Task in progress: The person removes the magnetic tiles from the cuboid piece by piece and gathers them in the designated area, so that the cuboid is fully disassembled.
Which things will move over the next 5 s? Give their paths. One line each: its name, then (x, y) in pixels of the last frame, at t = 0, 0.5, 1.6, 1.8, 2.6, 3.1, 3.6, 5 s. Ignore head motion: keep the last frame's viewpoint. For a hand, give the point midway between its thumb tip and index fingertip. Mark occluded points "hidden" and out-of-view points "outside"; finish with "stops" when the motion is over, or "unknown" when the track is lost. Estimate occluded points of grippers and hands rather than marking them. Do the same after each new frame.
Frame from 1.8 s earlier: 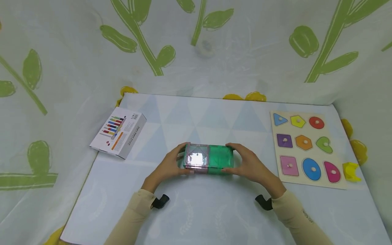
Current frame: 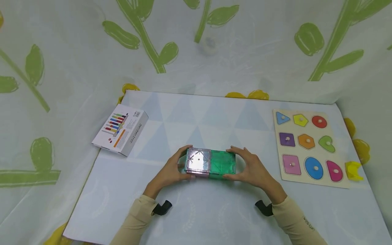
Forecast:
green square magnetic tile: (223, 163) (223, 163) (223, 155) (223, 153) (224, 151) (224, 151) (225, 146) (257, 118)
right hand: (224, 165) (225, 165) (227, 153) (228, 150) (223, 154) (224, 154) (224, 153) (261, 121)

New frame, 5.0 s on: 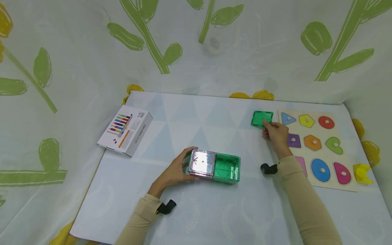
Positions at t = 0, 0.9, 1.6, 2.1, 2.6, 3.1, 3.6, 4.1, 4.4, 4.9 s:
green square magnetic tile: (238, 169) (237, 169) (237, 169) (237, 168) (235, 161) (234, 160) (235, 160) (235, 160) (237, 161) (239, 162)
green square magnetic tile: (227, 159) (228, 158) (227, 158) (226, 157) (223, 152) stops
green square magnetic tile: (225, 180) (226, 180) (226, 180) (225, 180) (224, 174) stops
right hand: (266, 122) (267, 122) (265, 124) (250, 132) (232, 142) (229, 151) (230, 154) (230, 154) (233, 154) (235, 155)

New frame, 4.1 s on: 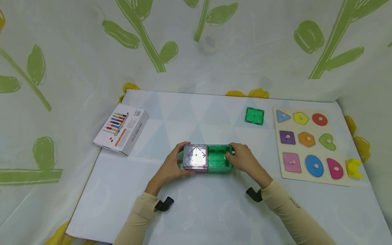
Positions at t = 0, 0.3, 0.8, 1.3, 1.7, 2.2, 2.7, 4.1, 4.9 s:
green square magnetic tile: (231, 157) (233, 158) (235, 159) (237, 162) (240, 166) (242, 151) (235, 130) (230, 114) (230, 113)
right hand: (226, 151) (229, 151) (231, 152) (236, 156) (241, 161) (247, 149) (239, 135) (234, 123) (235, 123)

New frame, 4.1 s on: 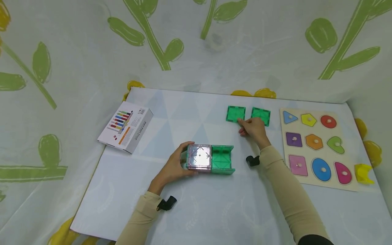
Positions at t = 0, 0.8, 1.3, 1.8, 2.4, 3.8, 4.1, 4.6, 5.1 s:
green square magnetic tile: (223, 171) (223, 171) (221, 172) (217, 175) stops
right hand: (239, 124) (240, 123) (239, 127) (226, 135) (212, 155) stops

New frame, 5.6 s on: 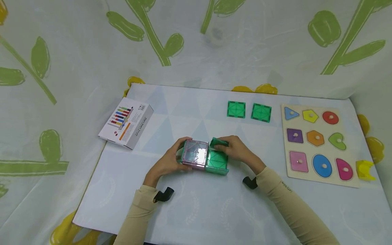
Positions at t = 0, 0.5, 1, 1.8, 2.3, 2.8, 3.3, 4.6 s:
green square magnetic tile: (219, 144) (221, 141) (224, 141) (228, 140) (221, 128) (217, 117) (214, 111) (213, 108)
right hand: (214, 146) (217, 147) (221, 141) (231, 138) (225, 130) (220, 119) (219, 115) (219, 112)

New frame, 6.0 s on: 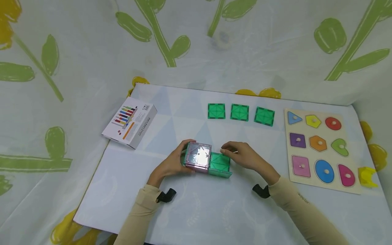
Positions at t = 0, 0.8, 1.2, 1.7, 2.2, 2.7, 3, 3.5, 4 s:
right hand: (221, 151) (208, 175) (209, 175) (210, 176) (210, 175) (210, 176) (212, 175) (215, 174) (220, 174)

